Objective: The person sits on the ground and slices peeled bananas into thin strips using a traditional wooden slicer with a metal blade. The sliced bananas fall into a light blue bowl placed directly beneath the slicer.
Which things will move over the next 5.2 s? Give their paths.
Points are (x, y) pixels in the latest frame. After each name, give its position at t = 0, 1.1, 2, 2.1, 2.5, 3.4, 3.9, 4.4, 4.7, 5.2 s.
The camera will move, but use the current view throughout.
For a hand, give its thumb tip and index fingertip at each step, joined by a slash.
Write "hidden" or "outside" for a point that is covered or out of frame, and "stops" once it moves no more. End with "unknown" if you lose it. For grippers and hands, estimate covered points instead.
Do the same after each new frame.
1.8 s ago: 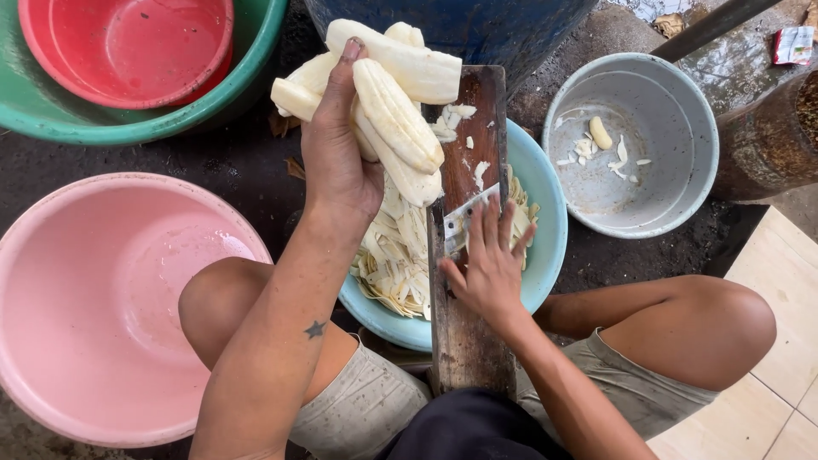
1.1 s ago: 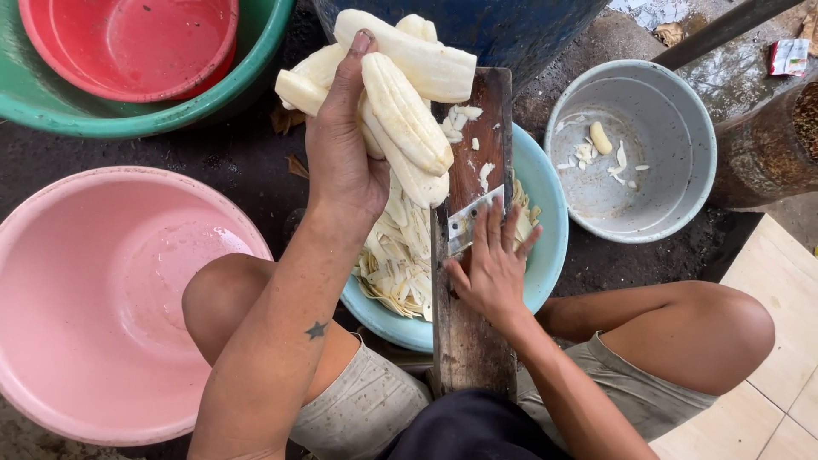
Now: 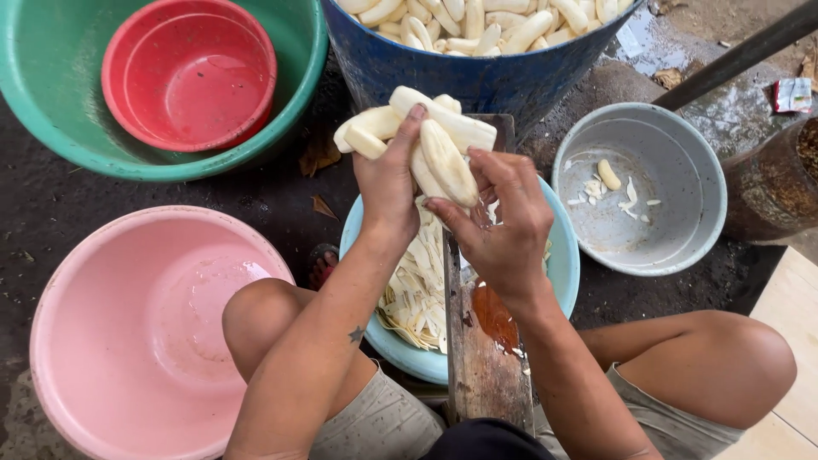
peeled banana: (447, 162) (510, 256) hidden hidden hidden hidden hidden hidden hidden hidden
peeled banana: (446, 121) (439, 116) (426, 111) (429, 110) (435, 111) (444, 115) (444, 112) (440, 107) (439, 107) (443, 112)
left hand: (429, 101)/(399, 109) (415, 104)/(398, 100) (400, 100)/(389, 93) (403, 101)/(392, 92) (410, 100)/(398, 93) (418, 104)/(405, 99) (416, 101)/(404, 96) (412, 97)/(400, 90) (412, 95)/(399, 88) (417, 100)/(405, 95)
right hand: (432, 198)/(480, 149) (507, 245)/(509, 229) (455, 281)/(493, 232) (449, 259)/(488, 210) (458, 279)/(499, 234) (447, 228)/(484, 183) (443, 223)/(481, 176) (444, 222)/(479, 177) (461, 276)/(497, 232) (447, 250)/(485, 203)

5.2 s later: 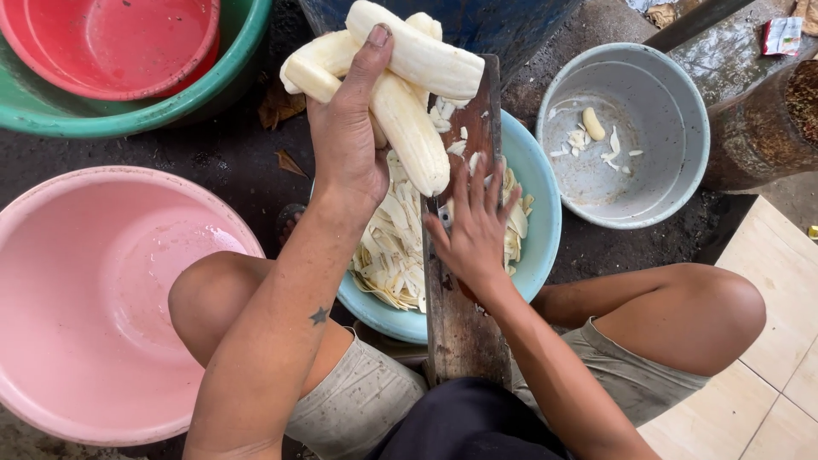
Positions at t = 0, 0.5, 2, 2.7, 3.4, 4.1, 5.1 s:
bunch of peeled bananas: (380, 84) (378, 83) (390, 84) (398, 104) (377, 91) (365, 89) (366, 91)
peeled banana: (418, 54) (414, 52) (431, 56) (496, 83) (483, 244) (474, 238) (455, 187)
left hand: (383, 36)/(370, 30) (379, 37)/(365, 28) (403, 33)/(375, 28) (423, 50)/(383, 42) (380, 34)/(374, 38) (367, 29)/(362, 25) (370, 29)/(364, 27)
right hand: (425, 215)/(467, 163) (412, 190)/(458, 137) (432, 222)/(467, 164) (549, 107)/(530, 76) (465, 248)/(496, 213) (435, 247)/(485, 198) (424, 198)/(473, 148)

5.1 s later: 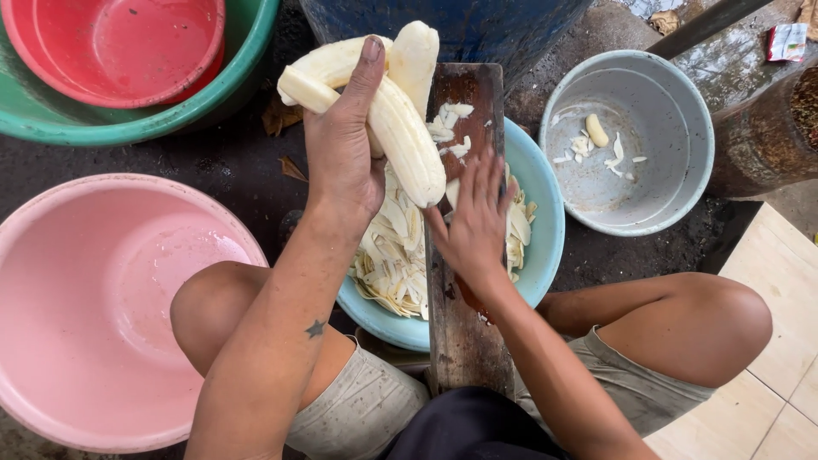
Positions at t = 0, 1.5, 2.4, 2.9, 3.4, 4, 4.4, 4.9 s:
bunch of peeled bananas: (371, 105) (371, 99) (364, 97) (369, 93) (371, 94) (377, 99) (398, 113) (403, 109)
peeled banana: (413, 66) (416, 58) (408, 54) (412, 53) (417, 53) (423, 61) (451, 89) (523, 146)
left hand: (376, 45)/(369, 40) (378, 46)/(370, 37) (366, 38)/(362, 31) (372, 39)/(364, 34) (376, 36)/(367, 32) (389, 48)/(378, 42) (437, 60)/(405, 53) (434, 64)/(394, 46)
right hand: (429, 206)/(478, 156) (419, 184)/(465, 132) (440, 255)/(483, 204) (437, 246)/(480, 192) (424, 219)/(458, 160) (427, 243)/(449, 181) (481, 133)/(492, 92) (560, 125)/(546, 91)

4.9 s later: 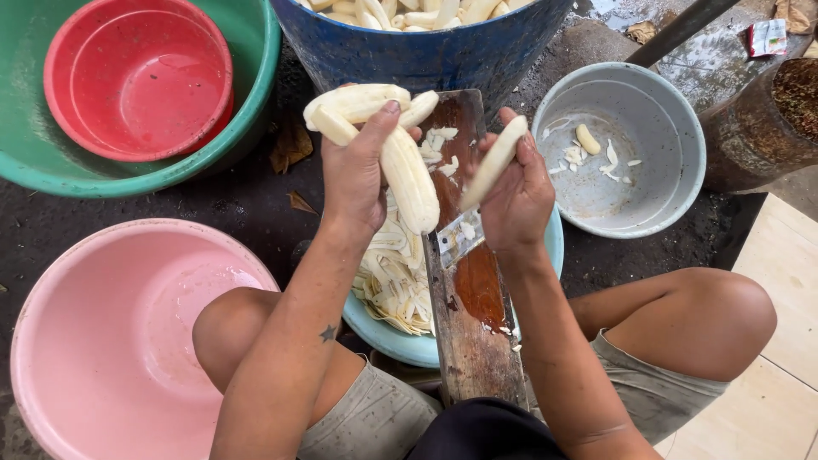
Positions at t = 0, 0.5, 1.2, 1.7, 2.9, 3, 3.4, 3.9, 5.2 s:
bunch of peeled bananas: (381, 141) (375, 141) (363, 137) (363, 134) (360, 132) (363, 135) (357, 131) (358, 130) (365, 127)
peeled banana: (495, 162) (469, 268) (475, 263) (472, 255) (476, 261) (461, 223) (472, 253) (454, 220) hidden
left hand: (401, 101)/(369, 89) (385, 103)/(378, 92) (372, 97)/(357, 85) (375, 94)/(350, 76) (369, 93)/(343, 72) (372, 94)/(344, 73) (366, 93)/(347, 75) (367, 90)/(352, 77) (374, 88)/(351, 67)
right hand: (522, 141)/(509, 113) (452, 277)/(469, 242) (434, 274)/(476, 224) (434, 268)/(475, 220) (439, 270)/(480, 222) (426, 237)/(467, 187) (437, 268)/(474, 218) (423, 240)/(459, 189) (440, 271)/(468, 216)

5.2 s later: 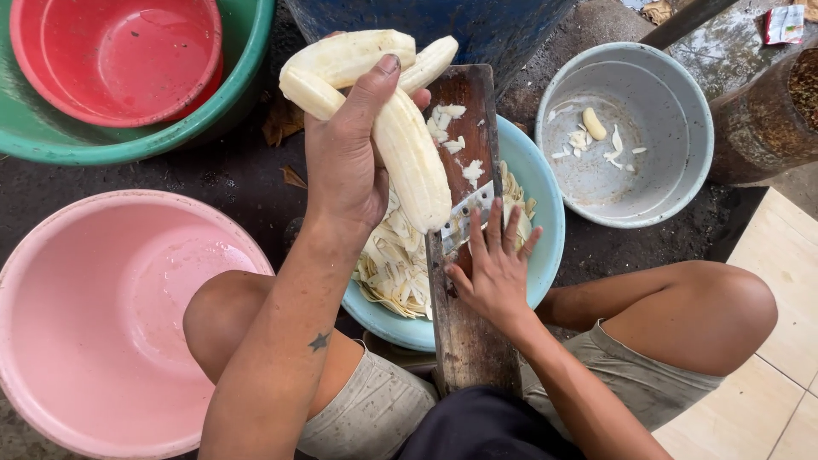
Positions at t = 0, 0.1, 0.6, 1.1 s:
bunch of peeled bananas: (376, 107) (375, 113) (379, 115) (409, 136)
left hand: (390, 63)/(362, 37) (388, 65)/(358, 39) (395, 73)/(393, 66) (458, 109)/(429, 69)
right hand: (443, 261)/(475, 206) (443, 255)/(477, 200) (437, 263)/(467, 205) (508, 104)/(488, 83)

